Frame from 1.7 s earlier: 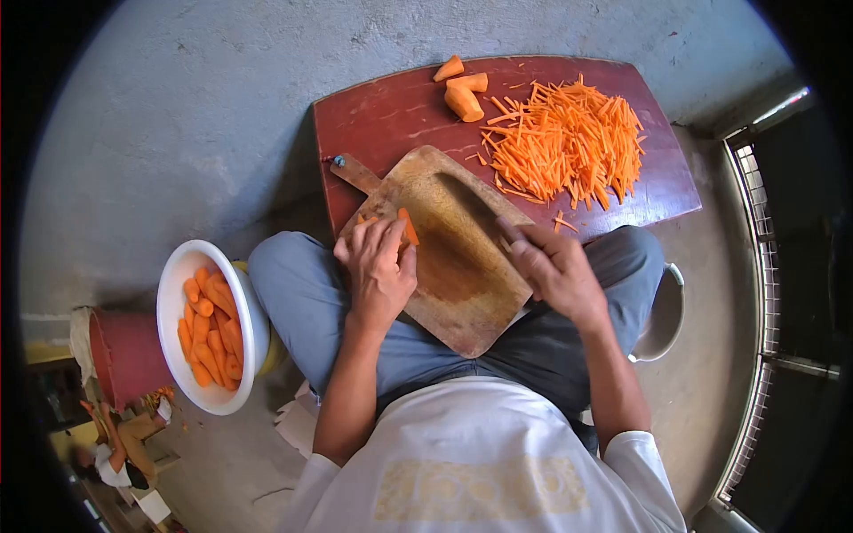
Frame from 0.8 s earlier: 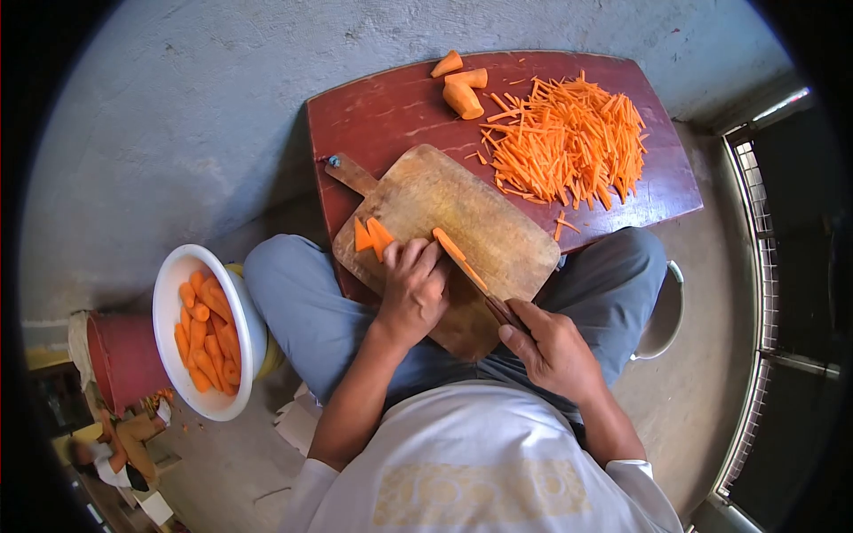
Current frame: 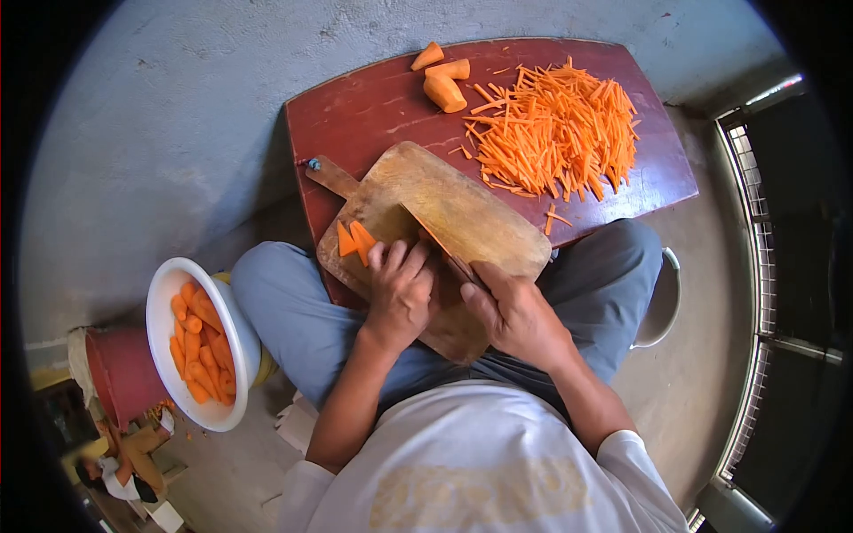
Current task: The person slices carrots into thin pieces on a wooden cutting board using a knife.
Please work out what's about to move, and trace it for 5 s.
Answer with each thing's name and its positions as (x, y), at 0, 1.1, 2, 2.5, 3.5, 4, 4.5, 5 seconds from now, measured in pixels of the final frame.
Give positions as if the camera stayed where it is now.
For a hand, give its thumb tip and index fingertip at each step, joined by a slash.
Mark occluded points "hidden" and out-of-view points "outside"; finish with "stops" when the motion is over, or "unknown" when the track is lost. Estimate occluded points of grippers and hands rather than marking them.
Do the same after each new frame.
kitchen knife: (443, 248) (439, 251) (444, 258) (441, 256) (518, 188) (548, 181) (543, 177) (537, 179)
long carrot slice: (428, 240) (430, 248) (431, 258) (434, 264) (512, 169) hidden hidden hidden
left hand: (433, 280)/(438, 258) (425, 279)/(429, 267) (426, 273)/(431, 254) (428, 271)/(432, 256) (482, 189)/(486, 140) (529, 134)/(511, 88) (510, 125)/(504, 101) (441, 120)/(466, 91)
right hand: (466, 294)/(478, 287) (468, 290)/(469, 279) (475, 296)/(475, 281) (472, 299)/(472, 283) (530, 242)/(535, 211) (553, 234)/(559, 206) (549, 233)/(557, 200) (550, 231)/(553, 204)

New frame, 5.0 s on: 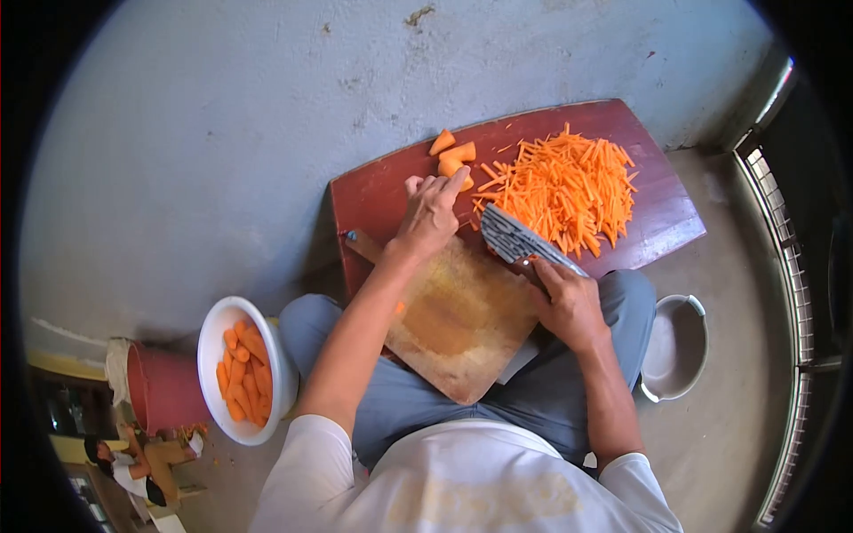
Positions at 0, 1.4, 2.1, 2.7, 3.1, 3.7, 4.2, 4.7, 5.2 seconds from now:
kitchen knife: (520, 243) (449, 327) (449, 328) (450, 326) (446, 308) (434, 303) (439, 304) (443, 311) (436, 308)
left hand: (445, 200)/(462, 174) (434, 329)/(438, 312) (443, 333)/(447, 314) (445, 335)/(446, 318) (442, 329)/(447, 313) stops
right hand: (535, 286)/(534, 262) (472, 369)/(474, 332) (465, 383)/(469, 335) (471, 382)/(474, 338) (469, 354)/(469, 320) (457, 345)/(455, 314) (461, 349)/(461, 316) (463, 353)/(463, 323) (459, 351)/(455, 321)

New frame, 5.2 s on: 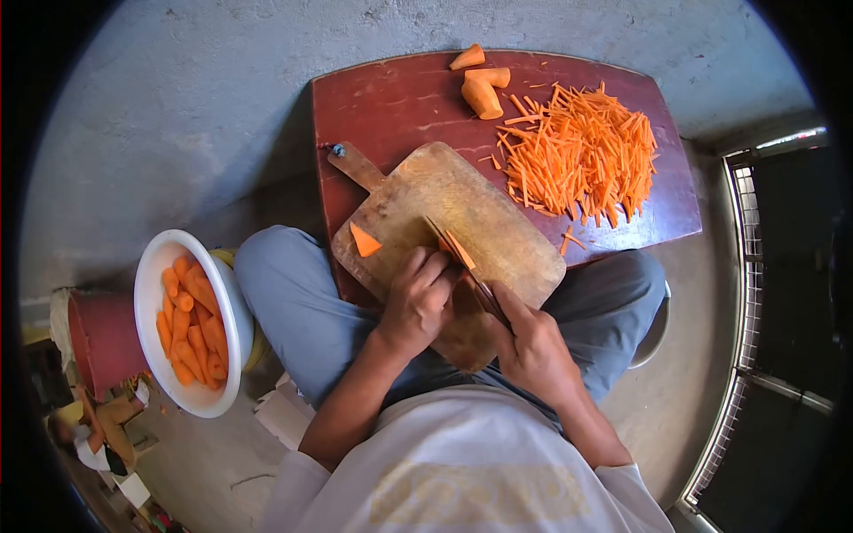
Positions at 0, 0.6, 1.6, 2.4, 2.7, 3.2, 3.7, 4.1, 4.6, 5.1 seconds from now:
kitchen knife: (462, 265) (464, 269) (458, 268) (457, 282) (458, 285) (448, 269) (466, 261) (489, 250) (474, 274) (512, 263)
tapered carrot slice: (453, 251) (454, 259) (453, 260) (450, 254) (454, 257) (455, 254) (455, 278) hidden hidden hidden
triangular carrot slice: (364, 241) (364, 241) (364, 241) (364, 241) (364, 241) (364, 241) (364, 241) (392, 246) (428, 253) (463, 260)
left hand: (450, 284)/(461, 266) (446, 279)/(455, 267) (443, 285)/(452, 271) (438, 283)/(448, 276) (439, 284)/(448, 278) (434, 288)/(442, 281) (418, 268)/(418, 260) (391, 251)/(385, 241) (445, 283)/(450, 269) (461, 279)/(473, 264)
right hand: (488, 323)/(485, 284) (486, 324)/(484, 284) (481, 322)/(481, 282) (477, 333)/(477, 295) (475, 333)/(478, 295) (470, 330)/(473, 296) (488, 320)/(487, 282) (528, 286)/(518, 264) (499, 319)/(497, 289) (532, 308)/(531, 278)

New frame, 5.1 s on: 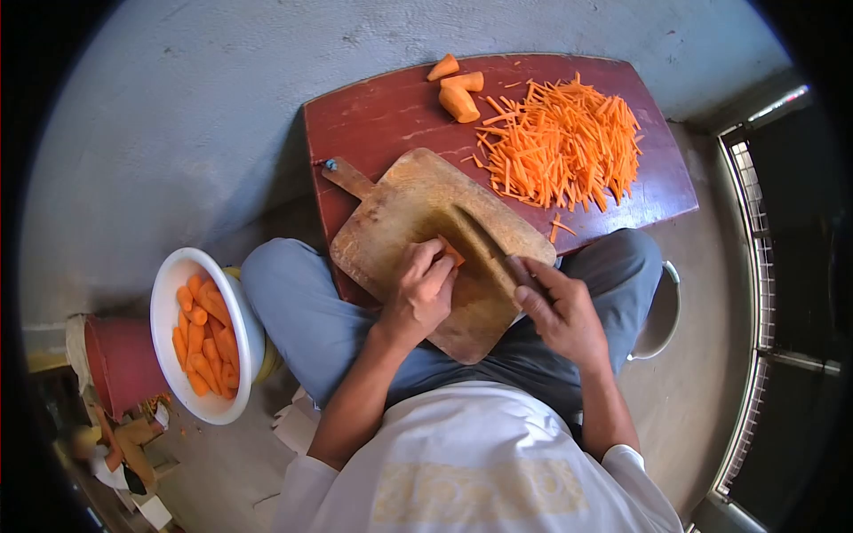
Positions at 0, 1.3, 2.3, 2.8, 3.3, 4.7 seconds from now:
kitchen knife: (493, 248) (455, 251) (451, 256) (449, 257) (451, 265) (470, 223)
left hand: (450, 272)/(459, 255) (439, 278)/(455, 259) (442, 281)/(450, 260) (439, 285)/(445, 269) (440, 285)/(442, 271) (398, 255)/(397, 252)
right hand: (516, 289)/(515, 261) (478, 297)/(479, 269) (476, 305)/(475, 272) (475, 306)/(474, 275) (474, 310)/(471, 281) (509, 260)/(502, 239)

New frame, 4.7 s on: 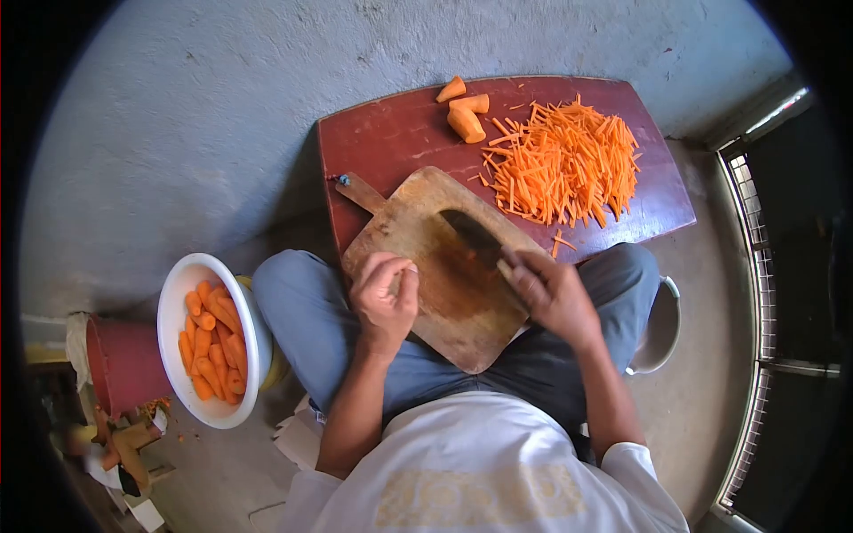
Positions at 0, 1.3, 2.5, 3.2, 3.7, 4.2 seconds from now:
kitchen knife: (477, 237) (544, 209) (541, 201) (538, 199) (521, 229) (480, 292)
thick carrot chunk: (467, 124) (467, 124) (468, 125) (450, 232) (432, 257) (429, 258)
left hand: (408, 267)/(408, 263) (527, 217)/(519, 167) (476, 128)/(453, 99) (453, 246)/(440, 208) (445, 270)/(433, 242) (437, 277)/(434, 249)
right hand: (513, 272)/(507, 253) (548, 255)/(546, 226) (552, 254)/(548, 220) (554, 251)/(557, 221) (531, 268)/(532, 237) (510, 354)/(510, 307)

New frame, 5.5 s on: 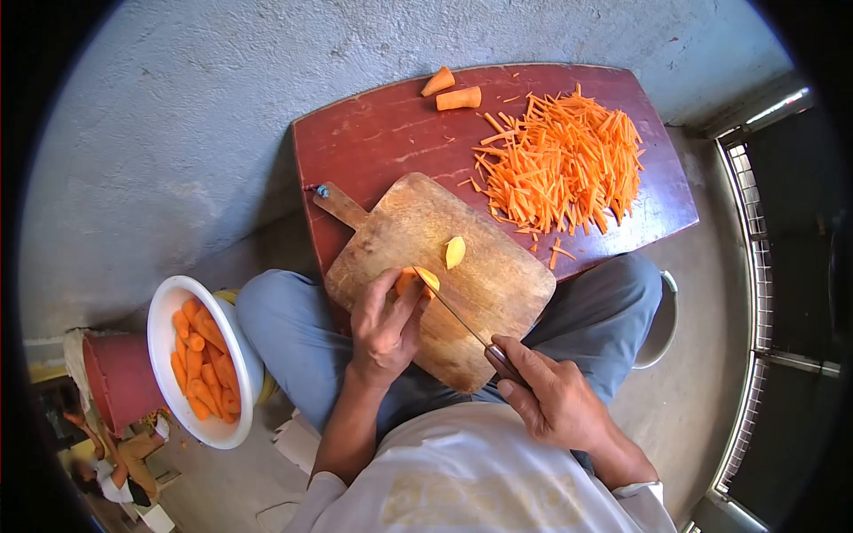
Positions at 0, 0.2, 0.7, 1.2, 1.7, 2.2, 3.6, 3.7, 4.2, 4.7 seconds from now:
kitchen knife: (467, 325) (460, 317) (422, 271) (466, 324) (451, 309) (449, 296) (444, 303) (443, 305) (436, 306) (431, 284)
right hand: (501, 388)/(499, 336) (494, 381)/(490, 329) (449, 321)/(447, 279) (503, 387)/(497, 340) (487, 368)/(482, 323) (482, 354)/(478, 313) (482, 361)/(476, 317) (481, 366)/(476, 322) (476, 365)/(467, 322) (463, 333)/(458, 296)

